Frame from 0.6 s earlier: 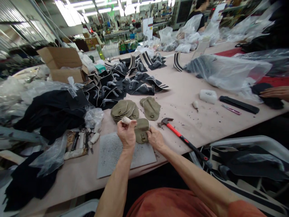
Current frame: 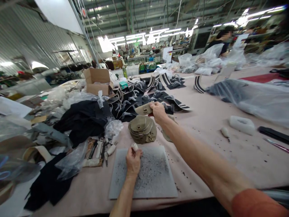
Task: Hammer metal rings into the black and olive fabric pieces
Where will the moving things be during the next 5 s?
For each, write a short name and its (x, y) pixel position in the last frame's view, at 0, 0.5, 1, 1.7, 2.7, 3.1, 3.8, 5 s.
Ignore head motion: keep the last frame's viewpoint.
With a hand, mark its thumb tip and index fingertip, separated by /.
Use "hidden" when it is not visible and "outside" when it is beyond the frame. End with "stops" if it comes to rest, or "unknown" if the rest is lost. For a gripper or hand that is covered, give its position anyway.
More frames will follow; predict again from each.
red and black claw hammer: (207, 166) (207, 166) (207, 166) (207, 166) (207, 166) (207, 166) (209, 173) (201, 154)
white wrapped punch tool: (135, 148) (136, 147) (136, 146) (137, 147) (158, 150) (155, 149) (162, 152) (162, 153)
olive fabric piece: (145, 109) (142, 123) stops
olive fabric piece: (172, 126) (171, 125) (170, 126) (169, 128) (160, 148) (165, 150) stops
left hand: (140, 148)/(138, 150) (142, 147)/(138, 148) (142, 147)/(139, 148) (142, 148)/(139, 149) (163, 151)/(161, 150) (161, 150)/(159, 150) (165, 156)/(165, 155) (164, 158)/(165, 157)
right hand: (150, 105)/(149, 107) (171, 134)/(171, 134) (172, 136)/(172, 136) (170, 134)/(170, 135) (166, 164)/(162, 164) (177, 171)/(172, 164) (203, 170)/(206, 173) (198, 158)/(205, 166)

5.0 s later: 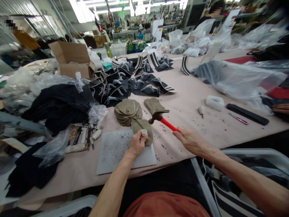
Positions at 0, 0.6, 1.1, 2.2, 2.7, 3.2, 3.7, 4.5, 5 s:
red and black claw hammer: (177, 131) (178, 134) (178, 134) (178, 134) (178, 134) (178, 134) (178, 134) (178, 134) (180, 137)
white wrapped punch tool: (144, 134) (144, 134) (126, 121) (119, 134) (119, 134) (119, 134) (119, 133) (138, 131) (141, 134)
olive fabric piece: (143, 128) (144, 127) (144, 133) (127, 109) stops
olive fabric piece: (154, 105) (154, 105) (154, 105) (154, 105) (153, 107) (143, 119) (139, 133) (144, 132) (144, 132)
left hand: (146, 138)/(147, 137) (147, 137)/(148, 135) (134, 121)/(129, 122) (124, 134)/(123, 135) (123, 133)/(123, 135) (124, 134)/(123, 135) (124, 134)/(124, 135) (142, 132)/(141, 131) (146, 136)/(145, 135)
right hand: (174, 134)/(179, 140) (146, 144)/(145, 140) (147, 143)/(147, 144) (143, 114)/(143, 109) (160, 114)/(158, 115) (148, 125)/(148, 127) (144, 146)/(142, 147) (155, 145)/(153, 142) (179, 142)/(180, 141)

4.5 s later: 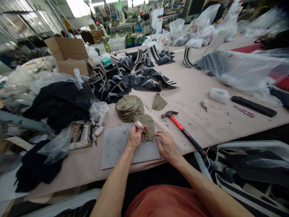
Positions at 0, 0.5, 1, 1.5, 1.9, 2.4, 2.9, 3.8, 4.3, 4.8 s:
red and black claw hammer: (182, 128) (182, 130) (180, 124) (177, 131) (182, 128) (172, 114) stops
white wrapped punch tool: (139, 125) (143, 128) (144, 127) (145, 131) (145, 129) (145, 127) (132, 113) (119, 131) stops
olive fabric piece: (146, 127) (146, 127) (146, 127) (146, 127) (146, 127) (146, 127) (147, 126) (121, 97) (126, 105) (126, 105)
left hand: (144, 126)/(143, 125) (148, 130)/(147, 129) (148, 131)/(148, 130) (148, 132)/(148, 132) (148, 132)/(148, 131) (148, 132)/(147, 125) (140, 114)/(135, 115) (123, 131)/(122, 132) stops
right hand: (157, 138)/(155, 136) (182, 135)/(183, 134) (175, 128)/(180, 133) (174, 131)/(181, 136) (176, 131)/(184, 135) (166, 131)/(164, 125) (146, 140)/(148, 138) (123, 102)/(124, 104) (154, 107)/(156, 106) (155, 108)/(154, 110)

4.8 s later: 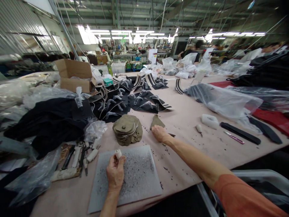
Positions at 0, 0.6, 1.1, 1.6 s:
white wrapped punch tool: (118, 155) (118, 156) (118, 156) (131, 141)
olive fabric piece: (157, 122) (154, 115) (141, 157) (146, 153)
left hand: (123, 156)/(119, 155) (123, 156)/(120, 156) (123, 157)/(121, 157) (132, 138)/(134, 141)
right hand: (155, 131)/(153, 132) (158, 116)/(156, 118) (152, 160)/(148, 163) (156, 153)/(153, 155)

